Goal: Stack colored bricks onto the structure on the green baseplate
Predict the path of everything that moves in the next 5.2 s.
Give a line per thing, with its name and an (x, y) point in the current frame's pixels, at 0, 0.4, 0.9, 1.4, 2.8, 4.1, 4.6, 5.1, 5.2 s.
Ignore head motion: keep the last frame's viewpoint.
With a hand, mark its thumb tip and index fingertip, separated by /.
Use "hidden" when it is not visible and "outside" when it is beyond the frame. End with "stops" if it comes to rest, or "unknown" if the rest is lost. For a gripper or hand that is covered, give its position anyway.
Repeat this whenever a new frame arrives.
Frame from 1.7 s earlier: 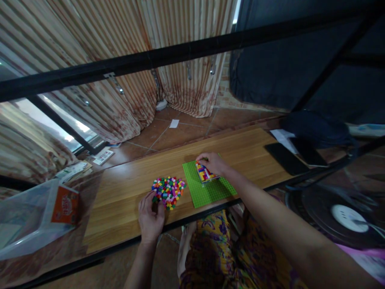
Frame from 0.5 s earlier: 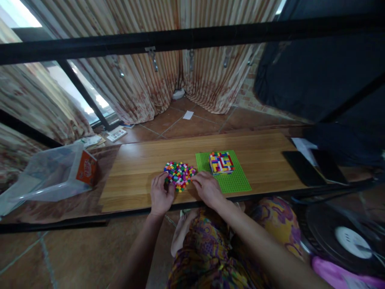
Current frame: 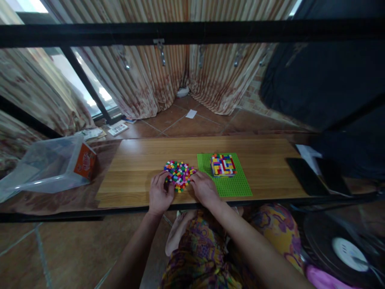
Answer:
small yellow brick: hidden (188, 181) (222, 159) (219, 154) (216, 153) hidden hidden hidden hidden
right hand: (192, 182)/(189, 183) (191, 182)/(186, 182) (224, 159)/(221, 159) (221, 153)/(218, 155) (219, 153)/(215, 153) (196, 178)/(192, 177) (195, 176)/(190, 175) (198, 178)/(192, 177) (197, 178)/(192, 177)

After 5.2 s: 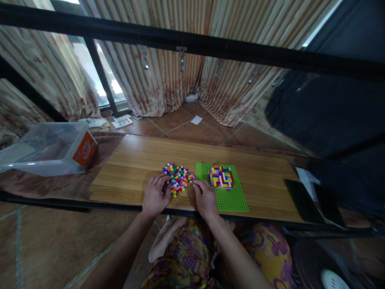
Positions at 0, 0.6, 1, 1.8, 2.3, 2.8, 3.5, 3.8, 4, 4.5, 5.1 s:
small toy brick: (192, 182) (221, 165) (218, 165) hidden hidden hidden hidden hidden hidden hidden hidden
left hand: (169, 186)/(171, 179) (170, 185)/(170, 179) (170, 185)/(171, 179) (165, 183)/(167, 180) (181, 190)/(184, 189) (185, 189)/(187, 189) (204, 167)/(205, 167) (211, 164)/(214, 165) (210, 164)/(214, 160) (212, 164)/(217, 158) (216, 166)/(220, 165)
right hand: (196, 185)/(190, 183) (224, 164)/(220, 164) (220, 165)/(216, 166) (250, 172)/(248, 169) (259, 183)/(261, 178) stops

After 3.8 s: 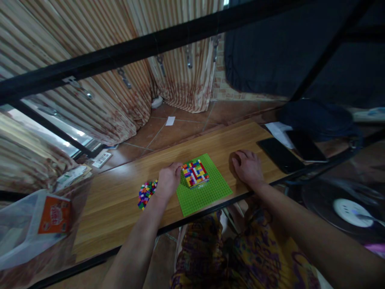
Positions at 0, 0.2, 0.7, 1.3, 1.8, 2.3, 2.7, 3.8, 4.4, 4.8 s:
black smartphone: (280, 155) (280, 155) (280, 155) (280, 155) (280, 155) (273, 149) (260, 154) (253, 160) stops
left hand: (179, 168)/(183, 166) (179, 168)/(183, 161) (181, 167)/(184, 158) (185, 167)/(190, 162) (199, 185)/(189, 167) (193, 188)/(181, 175) (184, 189)/(172, 177) (185, 191)/(177, 178) stops
right hand: (234, 159)/(235, 154) (234, 159)/(235, 154) (234, 159)/(235, 154) (234, 159)/(234, 154) (249, 156)/(248, 149) (264, 156)/(286, 147) (251, 160)/(271, 154) (252, 163)/(255, 160) unknown

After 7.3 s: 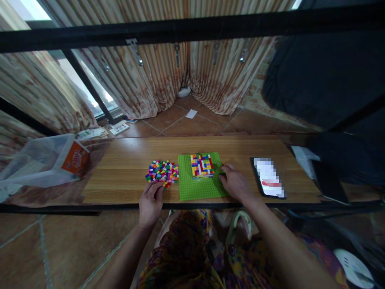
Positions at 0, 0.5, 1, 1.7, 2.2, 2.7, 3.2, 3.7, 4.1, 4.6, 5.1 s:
small purple brick: hidden hidden (177, 174) (200, 153) hidden hidden hidden hidden hidden hidden hidden
left hand: (162, 188)/(164, 185) (162, 190)/(165, 186) (174, 177)/(175, 174) (199, 153)/(202, 154) (199, 155)/(201, 158) (198, 155)/(204, 149) (198, 155)/(204, 149) (199, 156)/(201, 149) (198, 153)/(201, 150) stops

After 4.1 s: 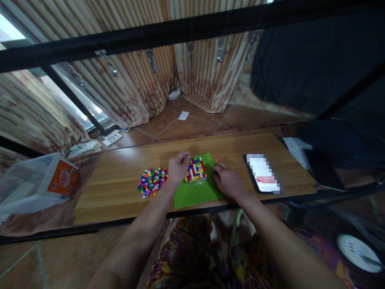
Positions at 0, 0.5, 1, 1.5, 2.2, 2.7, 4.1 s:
left hand: (189, 157)/(192, 154) (191, 158)/(192, 154) (191, 158)/(193, 156) (190, 158)/(193, 155) (190, 158)/(193, 156) (162, 171)/(165, 168) (152, 198)/(156, 194)

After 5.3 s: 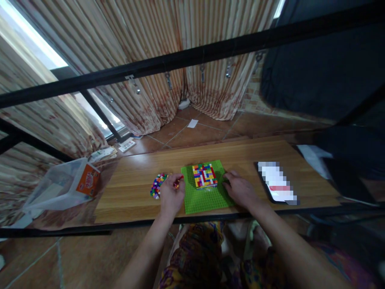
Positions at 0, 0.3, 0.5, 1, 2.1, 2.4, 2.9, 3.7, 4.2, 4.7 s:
small red brick: (182, 177) (202, 165) (204, 163) (203, 165) hidden hidden hidden hidden hidden hidden
left hand: (182, 180)/(185, 178) (200, 168)/(201, 167) (204, 165)/(205, 163) (203, 166)/(204, 163) (201, 163)/(201, 171) (201, 163)/(201, 171) (201, 163)/(204, 169) (199, 162)/(204, 167) stops

